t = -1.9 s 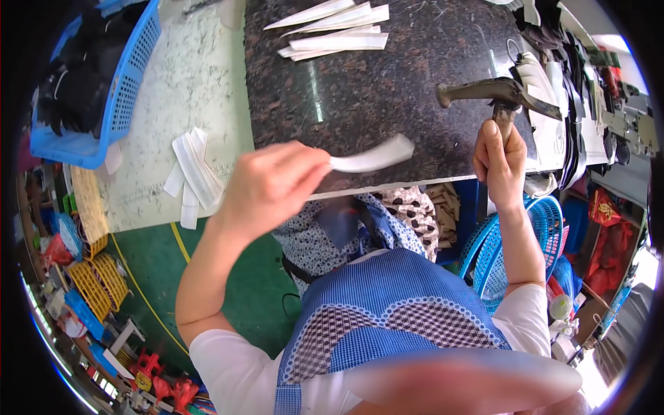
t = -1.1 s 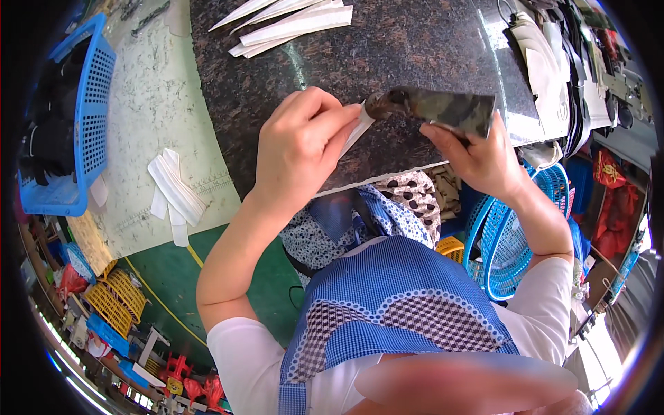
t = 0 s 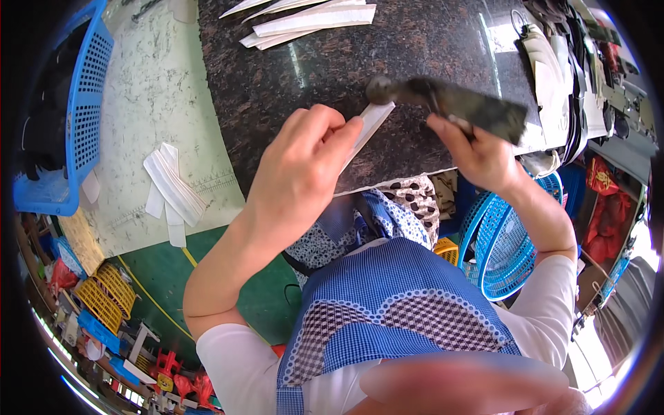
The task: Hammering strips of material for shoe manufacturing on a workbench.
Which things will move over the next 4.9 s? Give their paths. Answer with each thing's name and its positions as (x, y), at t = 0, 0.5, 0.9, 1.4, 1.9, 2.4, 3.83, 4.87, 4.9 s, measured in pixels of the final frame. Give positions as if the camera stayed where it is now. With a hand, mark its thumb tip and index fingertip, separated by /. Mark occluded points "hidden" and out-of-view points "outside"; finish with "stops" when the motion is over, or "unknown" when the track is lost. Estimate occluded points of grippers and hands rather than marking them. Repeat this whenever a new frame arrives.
metal hammer with wooden handle: (454, 108) (423, 154) (421, 143) (391, 164) (374, 177) (370, 62) (407, 16) stops
white fabric strip: (360, 135) (359, 132) (358, 136) (351, 133) (348, 127) (346, 133) (317, 41) stops
white fabric strip: hidden hidden hidden hidden hidden hidden (177, 182) (153, 148) (154, 152)
left hand: (345, 150)/(360, 126) (331, 172)/(338, 149) (323, 179)/(327, 161) (314, 181)/(308, 181) (328, 199)/(329, 189) (332, 197)/(330, 184) (177, 177)/(162, 164) (132, 142)/(140, 148) (130, 146)/(138, 152)
right hand: (433, 139)/(438, 127) (422, 149)/(425, 141) (408, 157)/(413, 145) (393, 173)/(395, 157) (372, 178)/(383, 160) (366, 103)/(374, 91) (397, 75)/(392, 65) stops

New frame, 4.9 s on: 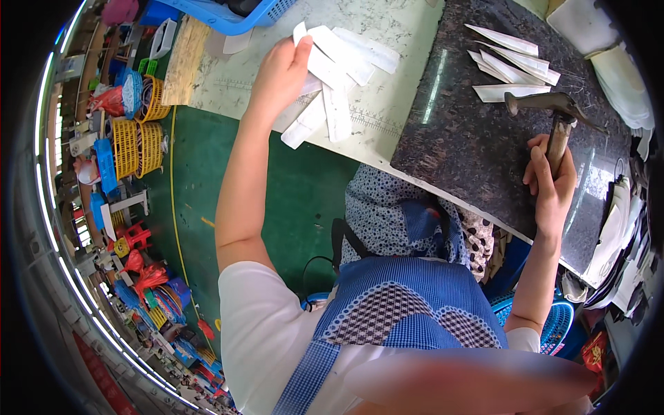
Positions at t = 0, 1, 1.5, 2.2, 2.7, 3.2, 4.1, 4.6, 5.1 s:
metal hammer with wooden handle: (562, 117) (580, 192) (566, 211) (562, 186) (549, 203) (536, 210) (516, 200) (481, 213) (581, 175)
white fabric strip: (323, 62) (517, 212) (504, 161) (510, 169) (499, 169) (489, 171) (489, 166) stops
left hand: (311, 40)/(306, 51) (525, 218)/(525, 206) (501, 155)/(515, 142) (488, 165)/(509, 162) (476, 164)/(496, 160) (461, 170)/(477, 161) (447, 177)/(452, 168) (431, 179)/(436, 174) (457, 189)/(467, 170)
right hand: (537, 149)/(534, 144) (536, 208)/(550, 209) (550, 227)/(546, 224) (548, 202)/(557, 193) (527, 217)/(539, 207) (517, 210)/(527, 201) (498, 211)/(512, 201) (484, 207)/(498, 201) (552, 189)/(542, 196)

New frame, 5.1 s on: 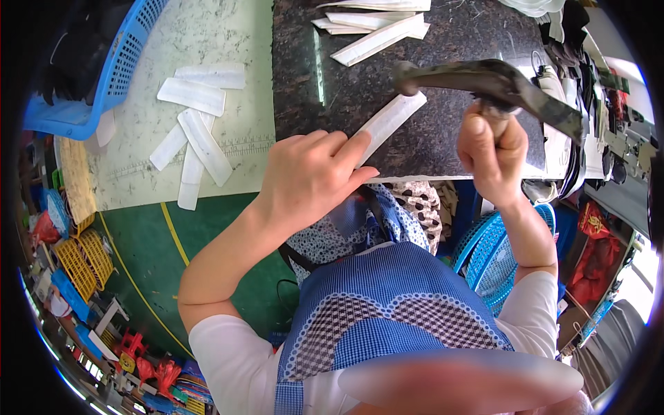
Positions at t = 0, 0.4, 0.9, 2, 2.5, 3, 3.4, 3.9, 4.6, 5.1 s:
metal hammer with wooden handle: (496, 91) (529, 120) (465, 125) (453, 117) (441, 129) (396, 164) (380, 177) (398, 105) (454, 30) (467, 70)
white fabric strip: (384, 124) (335, 132) (377, 121) (371, 133) (362, 141) (371, 127) (371, 127) (357, 134) (369, 51) (369, 51)
white fabric strip: (191, 95) (191, 95) (191, 95) (191, 95) (191, 95) (191, 95) (191, 95) (191, 95) (210, 98) (377, 136)
left hand: (364, 168)/(364, 145) (363, 134)/(372, 115) (389, 116)/(394, 98) (352, 146)/(366, 124) (334, 162)/(346, 140) (324, 165)/(318, 156) (330, 166)/(311, 168) (339, 181)/(337, 163) (208, 100)/(212, 85) (379, 141)/(378, 120)
right hand: (468, 122)/(460, 132) (511, 139)/(499, 146) (453, 141)/(459, 128) (436, 145)/(442, 137) (421, 159)/(424, 148) (397, 161)/(404, 149) (383, 170)/(391, 154) (382, 121)/(388, 107) (432, 75)/(431, 51) (433, 131)/(446, 113)

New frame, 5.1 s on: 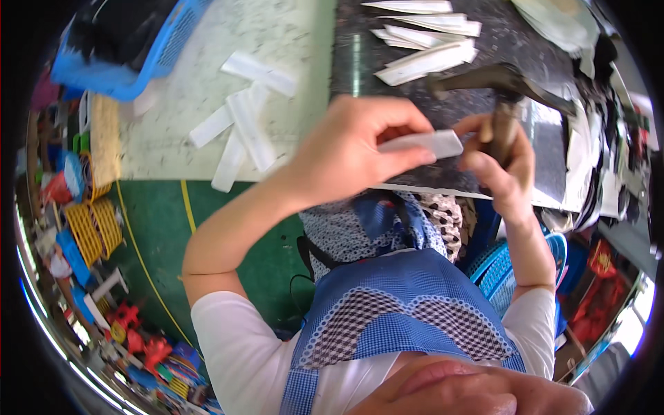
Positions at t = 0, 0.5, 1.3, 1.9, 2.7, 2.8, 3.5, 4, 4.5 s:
metal hammer with wooden handle: (506, 95) (489, 141) (493, 140) (490, 152) (451, 184) (463, 159) (438, 190) (517, 115) (549, 140)
white fabric strip: (423, 145) (425, 131) (436, 132) (422, 143) (421, 140) (418, 142) (419, 136) (423, 138) (418, 157)
left hand: (423, 150)/(424, 130) (431, 127)/(438, 97) (413, 134)/(432, 119) (402, 163)/(413, 143) (385, 175)/(390, 157) (384, 176)/(388, 160) (378, 177)/(373, 174) (392, 181)/(395, 162) (375, 163)/(384, 153)
right hand: (470, 148)/(483, 133) (485, 160)/(494, 152) (488, 150)/(488, 132) (471, 166)/(483, 152) (454, 181)/(462, 167) (452, 177)/(458, 162) (435, 184)/(446, 172) (483, 144)/(480, 150) (529, 157)/(518, 162)

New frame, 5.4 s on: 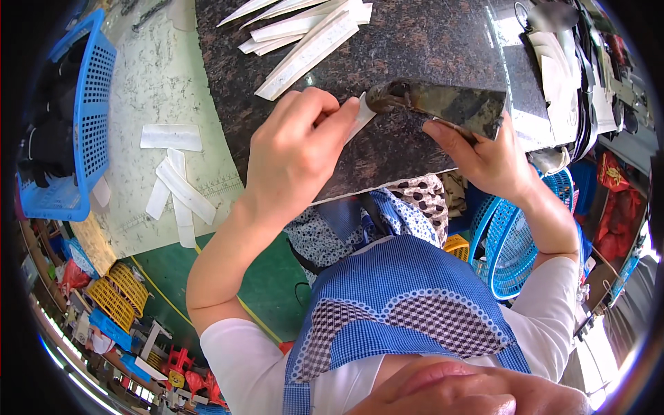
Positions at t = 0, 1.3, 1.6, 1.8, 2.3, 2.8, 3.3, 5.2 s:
metal hammer with wooden handle: (444, 106) (431, 112) (408, 157) (403, 157) (383, 168) (369, 164) (355, 175) (475, 99)
white fabric strip: (356, 121) (336, 142) (331, 142) (330, 146) (325, 149) (321, 147) (315, 149) (317, 49)
white fabric strip: (171, 137) (171, 137) (171, 137) (171, 137) (171, 137) (171, 137) (171, 137) (348, 135)
left hand: (345, 123)/(355, 108) (324, 163)/(326, 144) (317, 177)/(322, 155) (310, 179)/(312, 161) (303, 185)/(299, 178) (301, 186)/(292, 186) (304, 190)/(296, 192) (360, 116)/(356, 97)
right hand: (431, 128)/(443, 116) (415, 150)/(415, 138) (412, 152)/(407, 140) (401, 156)/(398, 147) (388, 172)/(387, 155) (378, 172)/(371, 156) (360, 185)/(366, 167) (457, 126)/(458, 104)

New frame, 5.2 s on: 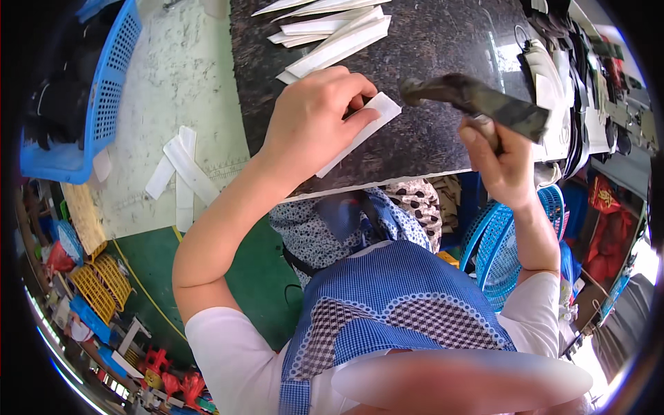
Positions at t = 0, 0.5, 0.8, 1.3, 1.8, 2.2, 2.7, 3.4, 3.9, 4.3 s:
metal hammer with wooden handle: (477, 107) (461, 98) (443, 129) (431, 158) (420, 159) (407, 163) (387, 180) (377, 165) (489, 103) (444, 129)
white fabric strip: (360, 133) (377, 122) (381, 127) (371, 133) (363, 136) (360, 134) (356, 130) (357, 132) (346, 180) (352, 130)
left hand: (373, 116)/(371, 98) (362, 121)/(378, 109) (357, 127)/(372, 113) (344, 143)/(360, 121) (335, 161)/(344, 138) (329, 173)/(331, 154) (316, 180)/(316, 170) (322, 184)/(308, 182) (324, 155)/(329, 141) (361, 125)/(361, 100)
right hand: (461, 130)/(462, 112) (445, 128)/(449, 112) (442, 138)/(448, 122) (434, 148)/(440, 137) (421, 156)/(423, 145) (407, 161)/(412, 149) (391, 170)/(397, 157) (377, 174)/(386, 160) (466, 131)/(467, 136) (435, 151)/(432, 129)

